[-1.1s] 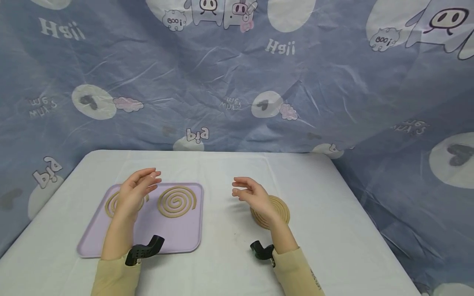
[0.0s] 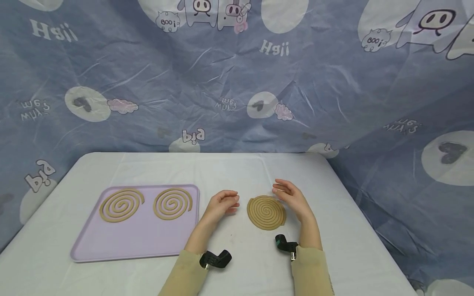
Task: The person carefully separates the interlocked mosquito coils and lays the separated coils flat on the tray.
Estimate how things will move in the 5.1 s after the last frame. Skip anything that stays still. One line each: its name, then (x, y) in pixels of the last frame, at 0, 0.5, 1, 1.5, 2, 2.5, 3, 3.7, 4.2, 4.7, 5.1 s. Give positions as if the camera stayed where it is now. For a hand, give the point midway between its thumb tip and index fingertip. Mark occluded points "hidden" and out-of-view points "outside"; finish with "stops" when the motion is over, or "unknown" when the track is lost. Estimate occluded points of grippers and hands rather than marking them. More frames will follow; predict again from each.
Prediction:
interlocked pair of tan mosquito coils: (267, 212) (266, 212) (262, 207) (254, 200) (240, 189) (230, 188) (225, 190) stops
left hand: (243, 197) (254, 208) (253, 207) (244, 199) (228, 188) (216, 187) (216, 185) (227, 186) stops
right hand: (279, 185) (285, 197) (281, 201) (275, 194) (263, 185) (253, 183) (247, 185) (235, 186) (231, 183) (231, 186) (231, 187)

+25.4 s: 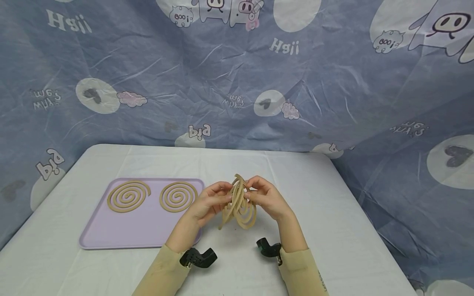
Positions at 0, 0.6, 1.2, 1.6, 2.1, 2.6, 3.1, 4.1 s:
left hand: (236, 194) (235, 190) (232, 187) (229, 187) (227, 186) (226, 191) (226, 188) (227, 183)
right hand: (252, 193) (253, 190) (253, 188) (255, 187) (257, 187) (257, 191) (256, 187) (256, 182)

